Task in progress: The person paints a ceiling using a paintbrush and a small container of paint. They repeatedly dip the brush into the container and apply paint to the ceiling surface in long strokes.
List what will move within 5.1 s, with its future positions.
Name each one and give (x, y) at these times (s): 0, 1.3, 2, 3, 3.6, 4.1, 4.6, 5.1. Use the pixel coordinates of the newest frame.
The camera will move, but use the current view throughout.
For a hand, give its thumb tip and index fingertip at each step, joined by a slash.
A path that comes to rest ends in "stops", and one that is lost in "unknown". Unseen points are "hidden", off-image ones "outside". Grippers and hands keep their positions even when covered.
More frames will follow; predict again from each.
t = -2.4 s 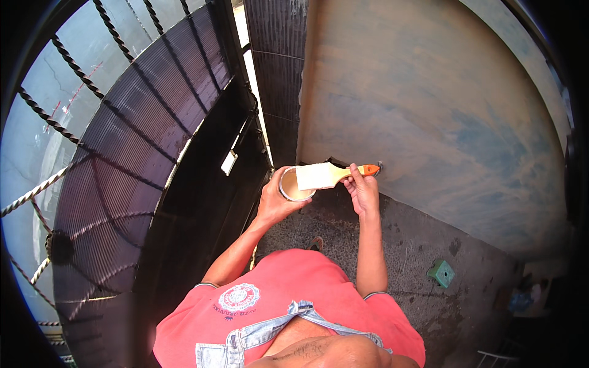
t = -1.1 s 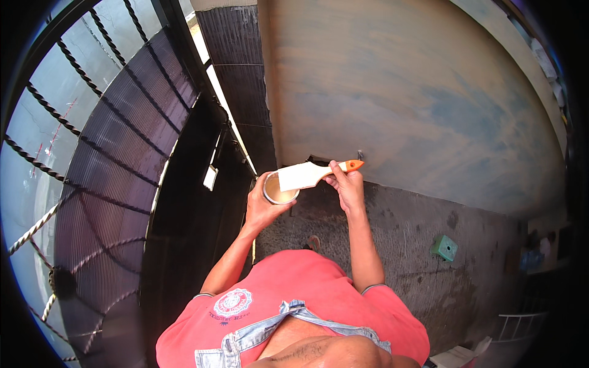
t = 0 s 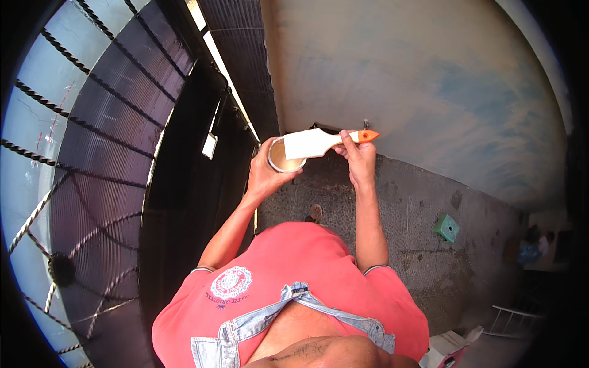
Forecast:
small plastic cup of peach paint: (285, 156) (257, 149) (251, 145) (243, 133) (245, 133) (238, 134) (244, 131) (251, 128)
paintbrush with orange-tipped handle: (329, 141) (298, 105) hidden hidden hidden hidden outside hidden
left hand: (300, 171)/(278, 138) (271, 162)/(249, 135) (265, 154)/(242, 135) (256, 142)/(237, 121) (258, 144)/(241, 121) (250, 145)/(233, 123) unknown
right hand: (344, 132)/(341, 132) (315, 94)/(314, 94) unknown

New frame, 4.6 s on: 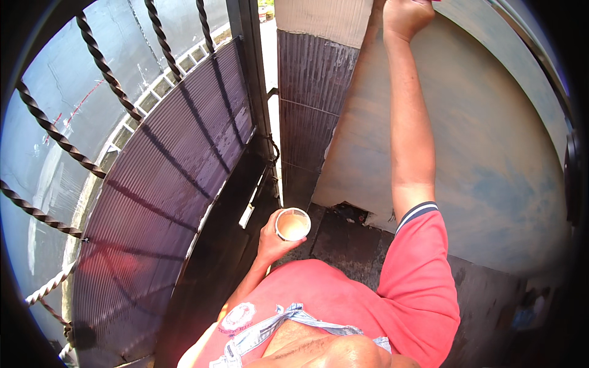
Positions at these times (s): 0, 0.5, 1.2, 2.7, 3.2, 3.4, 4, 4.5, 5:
small plastic cup of peach paint: (304, 226) (310, 224) (288, 223) (283, 220) (298, 217) (306, 219) (297, 222) (300, 220) (322, 222)
paintbrush with orange-tipped handle: (429, 1) (474, 16) hidden hidden (449, 6) (472, 21) hidden hidden (528, 56)
right hand: outside (480, 18)/(481, 23) outside outside outside (470, 13)/(474, 15) outside outside (521, 39)/(519, 42)

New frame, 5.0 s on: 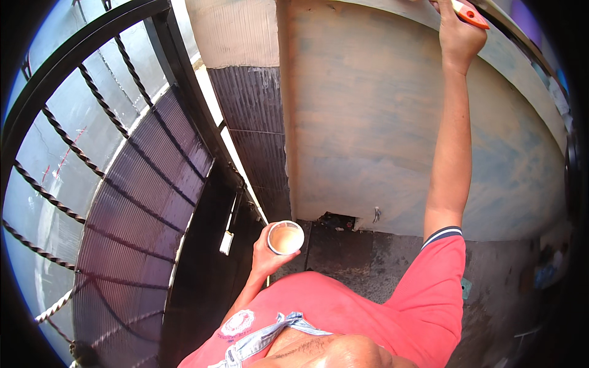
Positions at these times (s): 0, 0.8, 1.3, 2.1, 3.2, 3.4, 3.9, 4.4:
small plastic cup of peach paint: (285, 238) (270, 242) (270, 240) (294, 242) (285, 243) (282, 245) (287, 243) (287, 244)
paintbrush with orange-tipped handle: (457, 6) (227, 7) (321, 5) (469, 47) (360, 20) (343, 14) (489, 45) (482, 35)
left hand: (299, 251)/(278, 224) (286, 253)/(263, 230) (285, 251)/(264, 228) (308, 255)/(289, 228) (300, 256)/(279, 230) (298, 256)/(275, 231) (301, 256)/(280, 228) (302, 257)/(282, 230)
right hand: outside (213, 7)/(218, 2) outside (473, 47)/(477, 50) (352, 7)/(358, 4) outside (481, 32)/(480, 36) outside

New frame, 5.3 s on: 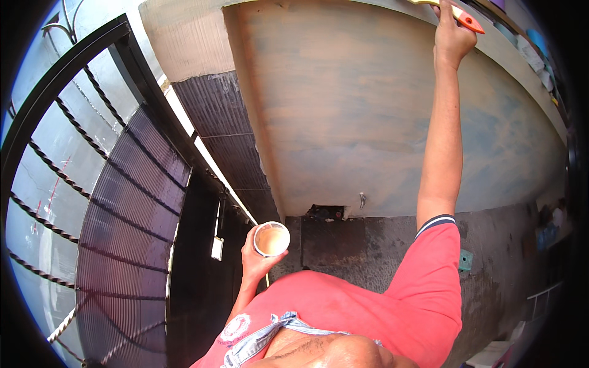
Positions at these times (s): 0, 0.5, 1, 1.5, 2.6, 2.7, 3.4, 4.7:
small plastic cup of peach paint: (271, 239) (277, 240) (275, 241) (269, 241) (267, 241) (266, 241) (269, 237) (256, 243)
paintbrush with orange-tipped handle: (440, 4) (498, 59) (395, 23) (443, 33) (288, 4) (328, 2) (496, 49) (279, 19)
left hand: (287, 252)/(264, 226) (292, 252)/(271, 227) (291, 253)/(268, 228) (284, 253)/(261, 229) (284, 252)/(260, 228) (283, 252)/(258, 229) (286, 249)/(263, 224) (274, 252)/(247, 232)
right hand: outside/(446, 5) (497, 53)/(499, 57) (382, 12)/(390, 7) (415, 8)/(415, 8) outside outside (489, 40)/(487, 41) (255, 6)/(256, 2)

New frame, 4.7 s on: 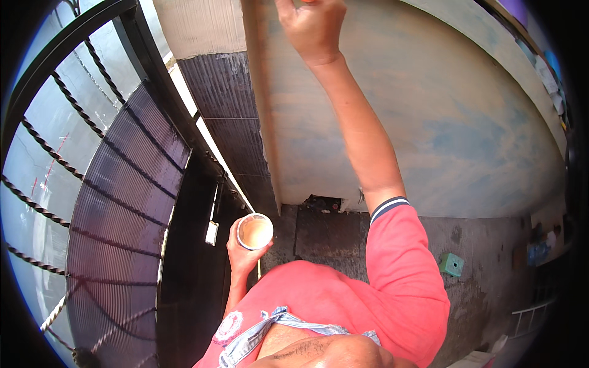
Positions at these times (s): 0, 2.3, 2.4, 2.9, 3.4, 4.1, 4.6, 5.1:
small plastic cup of peach paint: (255, 232) (264, 232) (266, 231) (271, 233) (278, 231) (281, 227) (290, 225) (294, 226)
paintbrush with orange-tipped handle: (308, 1) hidden hidden hidden (433, 47) (460, 60) (516, 94) (531, 98)
left hand: (272, 243)/(246, 219) (280, 245)/(257, 217) (281, 246)/(257, 217) (285, 247)/(264, 218) (292, 246)/(272, 216) (296, 241)/(276, 213) (304, 240)/(285, 211) (309, 240)/(289, 212)

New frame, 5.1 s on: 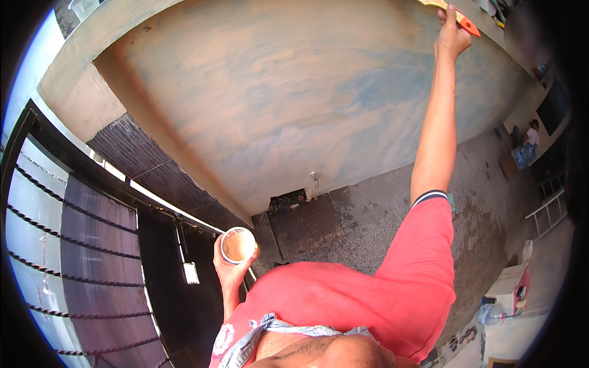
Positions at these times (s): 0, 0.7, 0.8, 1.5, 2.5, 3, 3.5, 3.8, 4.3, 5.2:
small plastic cup of peach paint: (237, 246) (249, 252) (250, 253) (258, 289) (307, 305) (351, 293) (373, 286) (373, 287) (363, 285) (358, 288)
paintbrush with orange-tipped handle: (445, 6) (398, 35) (392, 55) (363, 252) (372, 262) (395, 258) (404, 259) (402, 259) (393, 265) (344, 300)
left hand: (257, 254)/(229, 234) (268, 260)/(237, 241) (268, 262)/(237, 242) (276, 299)/(248, 277) (324, 316)/(297, 292) (364, 303)/(343, 280) (386, 297)/(365, 271) (385, 298)/(365, 274) (375, 295)/(357, 272) (366, 299)/(354, 275)
right hand: (449, 7)/(449, 8) (404, 44)/(407, 40) (398, 67)/(401, 63) (372, 256)/(366, 255) (385, 265)/(377, 263) (406, 261)/(398, 261) (415, 263)/(407, 262) (414, 263)/(405, 261) (404, 271)/(398, 267) (336, 309)/(338, 310)

